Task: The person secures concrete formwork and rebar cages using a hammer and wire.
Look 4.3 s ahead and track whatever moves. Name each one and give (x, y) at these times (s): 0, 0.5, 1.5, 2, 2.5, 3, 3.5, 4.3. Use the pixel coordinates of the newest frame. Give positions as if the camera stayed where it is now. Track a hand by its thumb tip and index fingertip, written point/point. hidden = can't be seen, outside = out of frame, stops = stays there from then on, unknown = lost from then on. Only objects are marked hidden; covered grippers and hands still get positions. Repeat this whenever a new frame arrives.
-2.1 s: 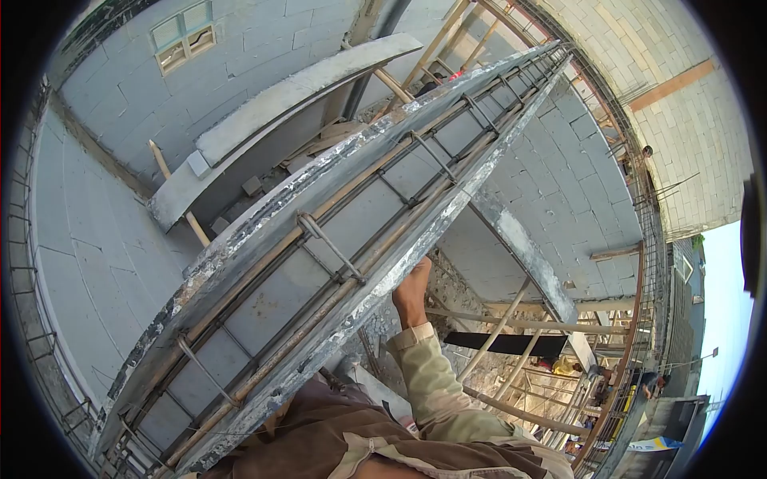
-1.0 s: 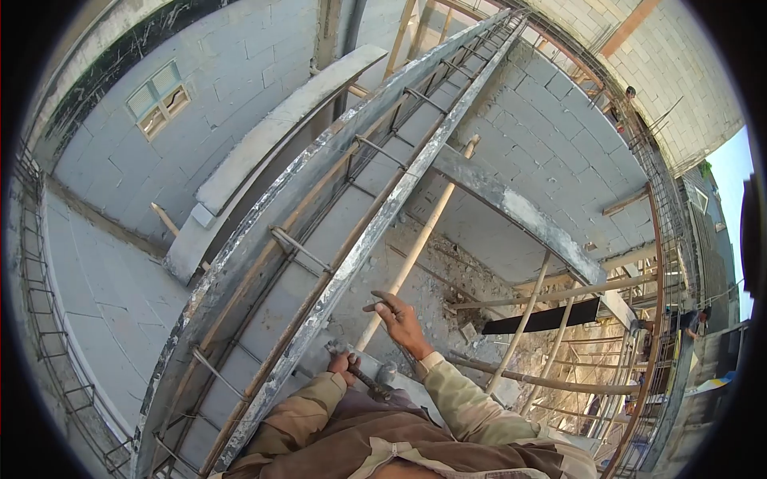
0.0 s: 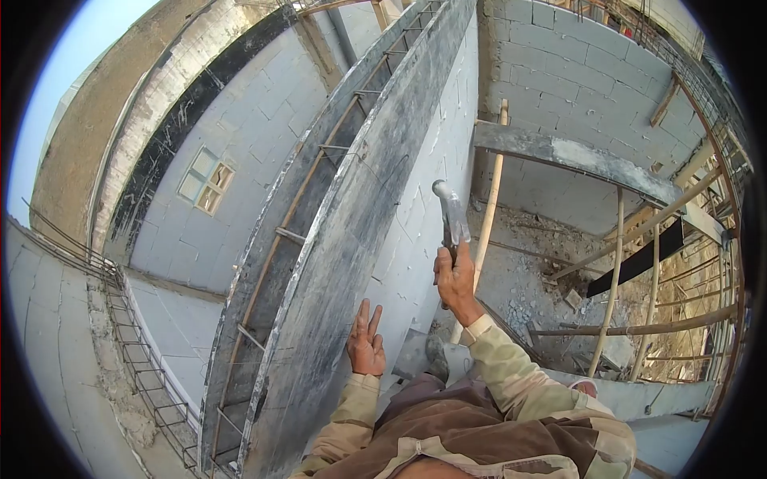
claw hammer: (451, 231) (452, 239) (473, 278) (521, 326) (557, 330) (506, 352) (430, 400) (346, 433)
left hand: (360, 318)/(362, 302) (349, 317)/(362, 304) (415, 338)/(430, 339) (500, 322)/(505, 315) (359, 397)/(375, 368) outside (307, 433)/(322, 425) (338, 430)/(342, 426)
right hand: (441, 248)/(444, 253) (437, 243)/(432, 251) (457, 286)/(461, 288) (506, 342)/(507, 347) (543, 337)/(543, 338) (497, 367)/(498, 368) (427, 417)/(425, 411) (347, 443)/(348, 442)

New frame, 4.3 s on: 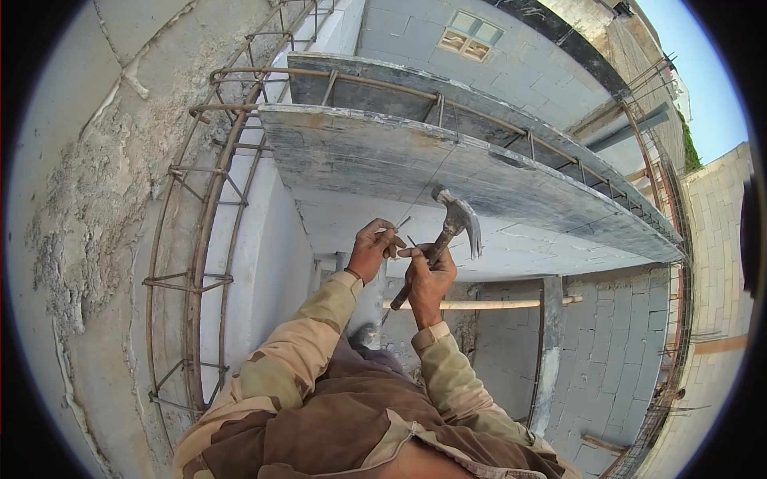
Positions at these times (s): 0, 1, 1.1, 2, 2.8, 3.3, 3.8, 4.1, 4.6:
claw hammer: (439, 244) (426, 231) (427, 230) (433, 295) (408, 295) (399, 270) (404, 307) (403, 301) (400, 254)
steel nail: (401, 224) hidden hidden (389, 205) (389, 203) stops
left hand: (393, 229)/(394, 232) (399, 214)/(407, 217) (401, 214)/(407, 217) (387, 208)/(392, 212) (388, 200)/(395, 204) (386, 198)/(391, 203) (385, 197)/(390, 202) stops
right hand: (418, 248)/(420, 248) (404, 224)/(408, 223) (403, 224)/(407, 220) (418, 296)/(420, 297) (404, 291)/(412, 280) (402, 284)/(412, 277) (409, 292)/(417, 284) (407, 284)/(420, 279) (405, 275)/(419, 270)

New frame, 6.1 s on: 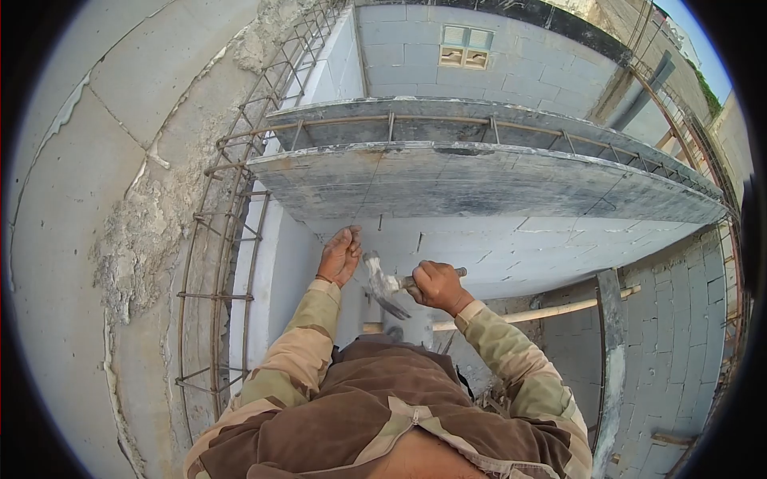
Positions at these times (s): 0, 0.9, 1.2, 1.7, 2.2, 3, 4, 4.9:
claw hammer: (401, 283) (399, 296) (403, 283) (404, 250) (397, 292) (465, 351) (456, 315) (466, 337)
left hand: (353, 231)/(363, 229) (360, 229)/(367, 229) (360, 228)/(366, 228) (363, 225)/(370, 226) (357, 226)/(362, 227) (398, 220)/(403, 222) (388, 219)/(393, 222) (385, 211)/(390, 212)
right hand: (407, 287)/(417, 280) (409, 288)/(418, 278) (410, 274)/(422, 266) (409, 269)/(420, 261) (404, 280)/(413, 269) (460, 355)/(471, 362) (447, 322)/(460, 328) (460, 347)/(469, 358)

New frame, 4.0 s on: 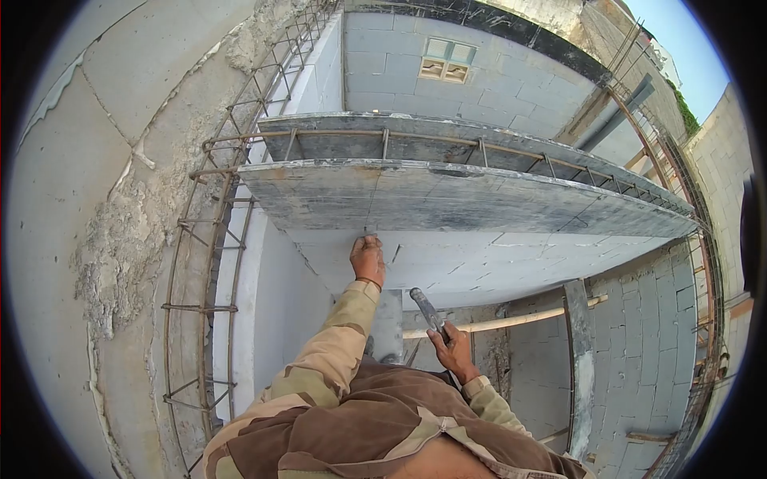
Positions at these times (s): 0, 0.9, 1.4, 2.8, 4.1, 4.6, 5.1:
claw hammer: (437, 326) (445, 346) (454, 346) (402, 254) hidden hidden (437, 413)
left hand: (370, 231)/(376, 235) (370, 224)/(375, 225) (381, 230)/(382, 232) (381, 235)/(383, 237) (399, 176)/(392, 150) (399, 176)/(396, 164) (368, 119)/(378, 111)
right hand: (430, 332)/(441, 337) (441, 356)/(448, 365) (448, 355)/(455, 366) (407, 273)/(420, 263) (435, 380)/(437, 388) (427, 402)/(428, 408) (433, 417)/(426, 426)

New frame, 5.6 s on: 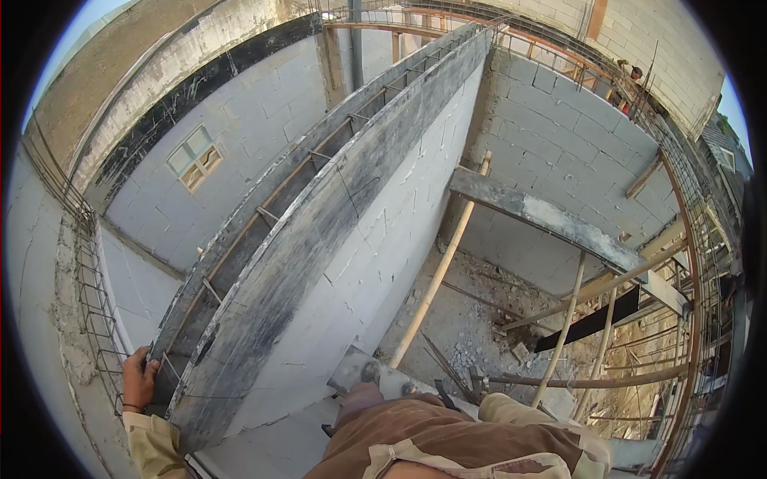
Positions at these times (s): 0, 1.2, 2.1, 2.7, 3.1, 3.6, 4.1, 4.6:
claw hammer: (447, 400) (451, 410) (462, 412) (465, 409) (473, 408) (483, 408) (482, 421) (484, 423)
small bunch of nails: hidden hidden hidden hidden hidden hidden (561, 442) (506, 412)
left hand: (149, 368)/(142, 350) (464, 394)/(466, 399) (469, 405)/(460, 408) (474, 399)/(466, 401) (483, 401)/(476, 403) (494, 404)/(486, 406) (493, 417)/(486, 418) (498, 402)/(501, 403)
right hand: (477, 388)/(485, 392) (490, 423)/(485, 422) (505, 448)/(499, 448) (500, 447)/(495, 448) (505, 448)/(501, 449) (508, 454)/(506, 454) (562, 445)/(562, 442) (509, 413)/(507, 412)

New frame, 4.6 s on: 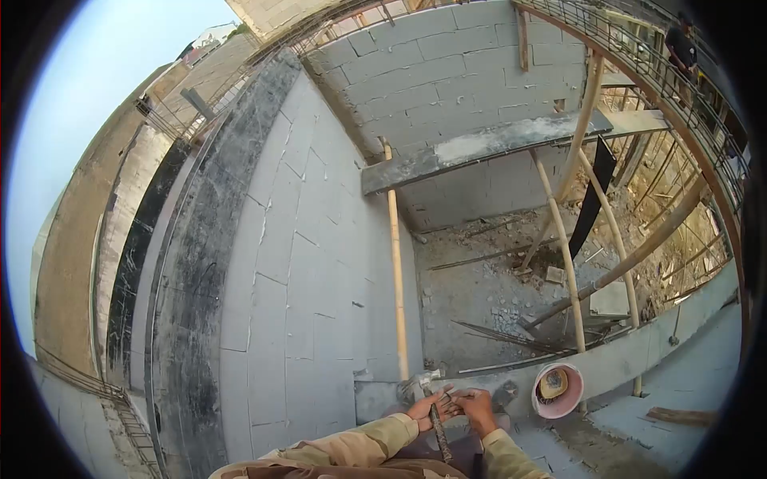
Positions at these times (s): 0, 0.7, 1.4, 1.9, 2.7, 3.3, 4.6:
claw hammer: (435, 418) (340, 393) (346, 359) (368, 371) (361, 329) (300, 257) (259, 158)
small bunch of nails: (454, 396) (397, 387) (332, 369) (348, 388) (337, 339) hidden hidden
left hand: (439, 390)/(451, 387) (345, 373)/(358, 374) (319, 375)/(317, 348) (345, 390)/(349, 361) (330, 338)/(332, 337) (278, 264)/(283, 254) (201, 167)/(200, 156)
right hand: (459, 396)/(457, 396) (333, 391)/(341, 394) (325, 363)/(335, 367) (348, 381)/(353, 387) (346, 338)/(349, 337) (291, 272)/(293, 269) (251, 166)/(254, 167)

